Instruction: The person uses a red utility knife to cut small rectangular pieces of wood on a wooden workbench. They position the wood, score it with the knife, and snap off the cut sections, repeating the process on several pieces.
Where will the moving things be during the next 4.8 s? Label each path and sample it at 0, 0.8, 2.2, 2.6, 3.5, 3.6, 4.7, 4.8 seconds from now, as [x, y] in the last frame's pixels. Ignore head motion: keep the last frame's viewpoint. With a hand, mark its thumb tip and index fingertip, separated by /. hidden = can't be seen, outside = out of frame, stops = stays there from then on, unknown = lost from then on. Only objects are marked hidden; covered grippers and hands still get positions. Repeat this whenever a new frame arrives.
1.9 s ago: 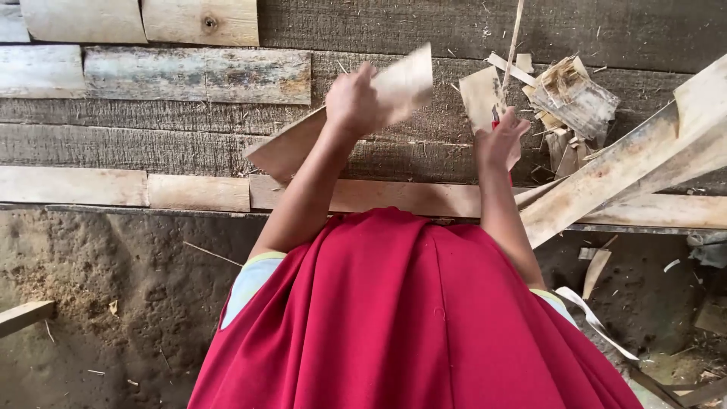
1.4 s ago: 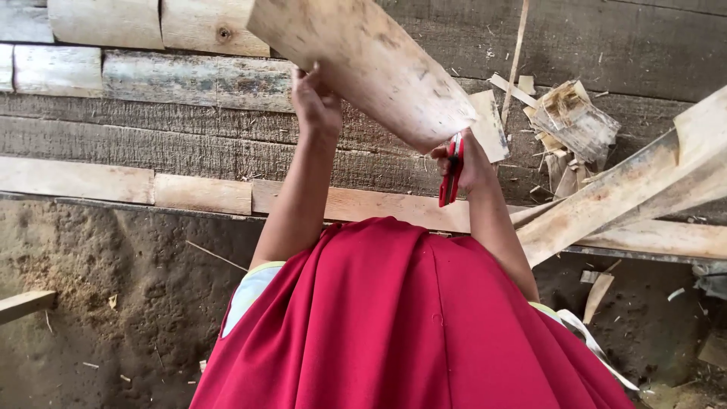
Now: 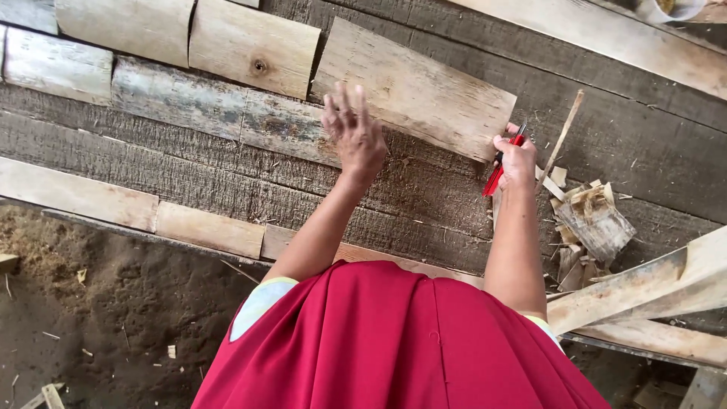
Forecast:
red utility knife: [505, 161] [501, 145] [513, 142] [513, 206] [501, 200] [464, 191] [432, 113] [436, 113]
small narrow wood piece: [498, 207] [498, 207] [498, 207] [509, 197] [468, 178] [432, 162] [406, 92] [410, 84]
left hand: [371, 116]/[359, 84] [388, 110]/[375, 83] [363, 125]/[375, 84] [367, 144]/[390, 121] [432, 201]/[431, 172] [421, 186]/[418, 153] [395, 103]/[402, 72] [400, 92]/[398, 61]
right hand: [495, 137]/[508, 126] [490, 125]/[502, 113] [508, 137]/[507, 131] [493, 218]/[521, 200] [482, 199]/[489, 192] [438, 180]/[450, 172] [411, 120]/[427, 105] [416, 112]/[426, 94]

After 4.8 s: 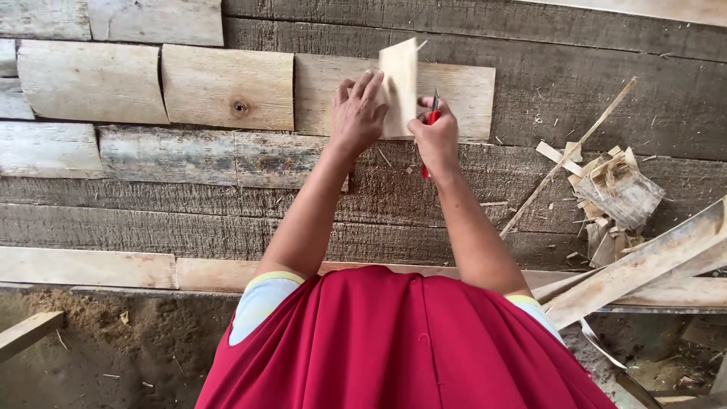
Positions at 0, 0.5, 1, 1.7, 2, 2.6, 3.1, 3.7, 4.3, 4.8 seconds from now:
red utility knife: [432, 123] [420, 129] [420, 133] [436, 128] [448, 147] [427, 119] [417, 99] [412, 125] [412, 184] [420, 101]
left hand: [389, 107]/[381, 74] [363, 113]/[365, 71] [385, 123]/[382, 76] [375, 121]/[389, 77] [379, 124]/[389, 80] [381, 131]/[397, 82] [392, 140]/[394, 89] [387, 137]/[392, 90] [391, 140]/[393, 84] [387, 140]/[394, 93]
right hand: [410, 126]/[417, 105] [411, 141]/[419, 110] [405, 145]/[413, 109] [427, 143]/[433, 114] [450, 117]/[442, 112] [426, 93]/[432, 93] [410, 87]/[421, 85] [408, 111]/[410, 110] [410, 171]/[416, 158] [414, 90]/[426, 86]

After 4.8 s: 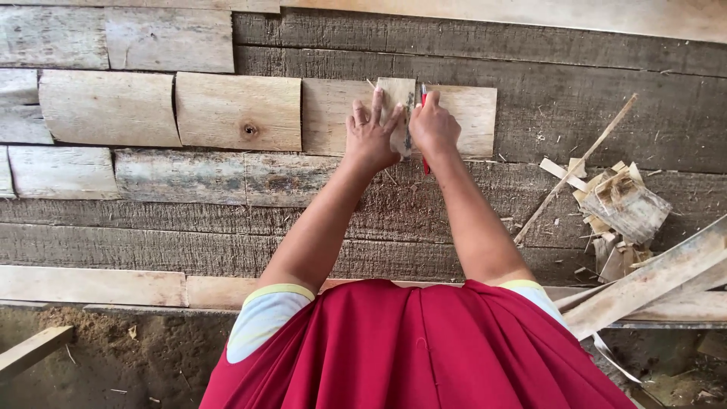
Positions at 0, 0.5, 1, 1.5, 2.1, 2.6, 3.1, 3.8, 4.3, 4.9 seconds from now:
red utility knife: [424, 119] [420, 120] [419, 163] [418, 200] [424, 122] [421, 127] [418, 187] [416, 193] [417, 191] [416, 183]
left hand: [392, 158]/[399, 112] [395, 156]/[396, 110] [394, 155]/[397, 109] [401, 157]/[400, 105] [395, 155]/[399, 109] [396, 157]/[397, 110] [396, 157]/[400, 106] [376, 151]/[421, 117] [378, 152]/[423, 116] [380, 143]/[424, 115]
right hand: [418, 109]/[429, 104] [412, 109]/[421, 106] [416, 149]/[417, 147] [415, 187]/[421, 174] [420, 111]/[430, 106] [410, 112]/[421, 109] [419, 178]/[421, 156] [415, 189]/[419, 174] [412, 183]/[420, 180] [410, 181]/[421, 176]

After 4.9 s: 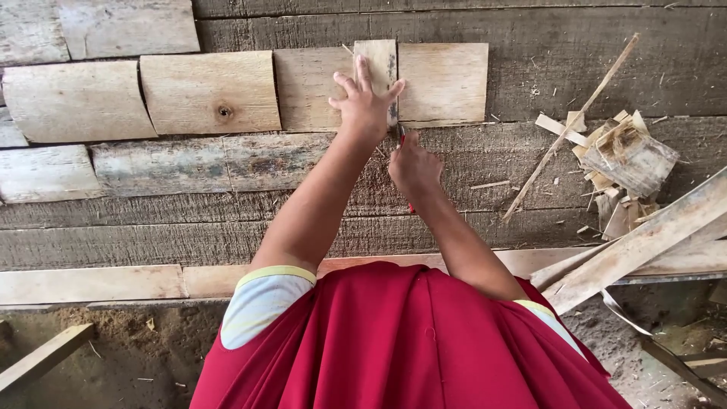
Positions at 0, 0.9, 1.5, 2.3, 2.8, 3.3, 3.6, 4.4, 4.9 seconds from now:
red utility knife: [403, 153] [413, 141] [411, 132] stops
left hand: [358, 113]/[403, 78] [364, 128]/[389, 72] [358, 128]/[391, 69] [363, 118]/[389, 77] [366, 101]/[357, 58] [361, 97]/[350, 58] [368, 109]/[381, 62] [386, 120]/[388, 72] [384, 112]/[389, 73]
right hand: [397, 152]/[408, 146] [413, 143]/[420, 137] [410, 136]/[418, 134] [403, 130]/[413, 129] [404, 132]/[412, 127] [402, 131]/[414, 121] [402, 131]/[416, 117] [404, 132]/[415, 124] [405, 133]/[415, 128]

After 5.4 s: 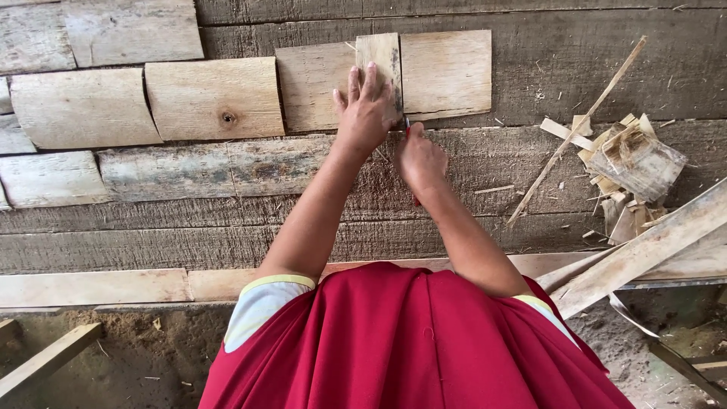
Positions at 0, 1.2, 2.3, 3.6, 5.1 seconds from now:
red utility knife: [408, 134] [407, 135] [405, 136] [408, 141] [409, 185]
right hand: [408, 142]/[414, 135] [414, 147]/[413, 145] [415, 154]/[412, 141] [411, 142]/[412, 142] [473, 116]/[501, 104]

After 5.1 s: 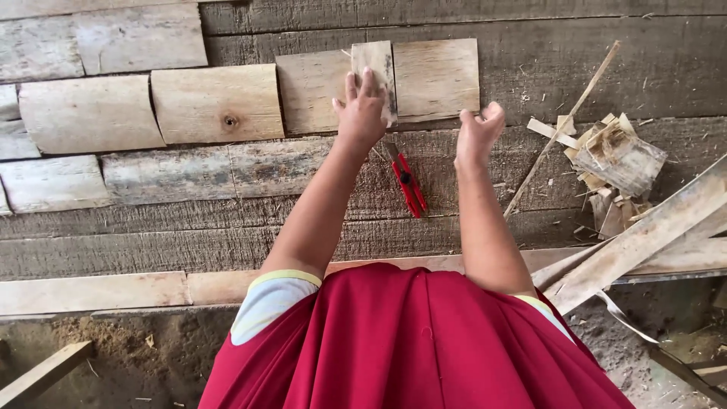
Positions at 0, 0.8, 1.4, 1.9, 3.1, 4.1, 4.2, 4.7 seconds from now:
red utility knife: [407, 182] [407, 182] [407, 182] [399, 169] [401, 138] [408, 179] stops
square wood veneer piece: [436, 80] [438, 72] [440, 76] [438, 80] [438, 80] [438, 80] [438, 78] [478, 84]
left hand: [377, 119]/[384, 86] [379, 120]/[383, 84] [373, 120]/[382, 91] [371, 120]/[383, 84] [366, 115]/[403, 89] [372, 122]/[387, 77] stops
right hand: [465, 114]/[490, 103] [439, 108]/[436, 115] [444, 105]/[448, 108] [396, 187]/[410, 170] [399, 149]/[405, 148] [445, 114]/[472, 101] [458, 99]/[478, 98] [424, 143]/[445, 136]

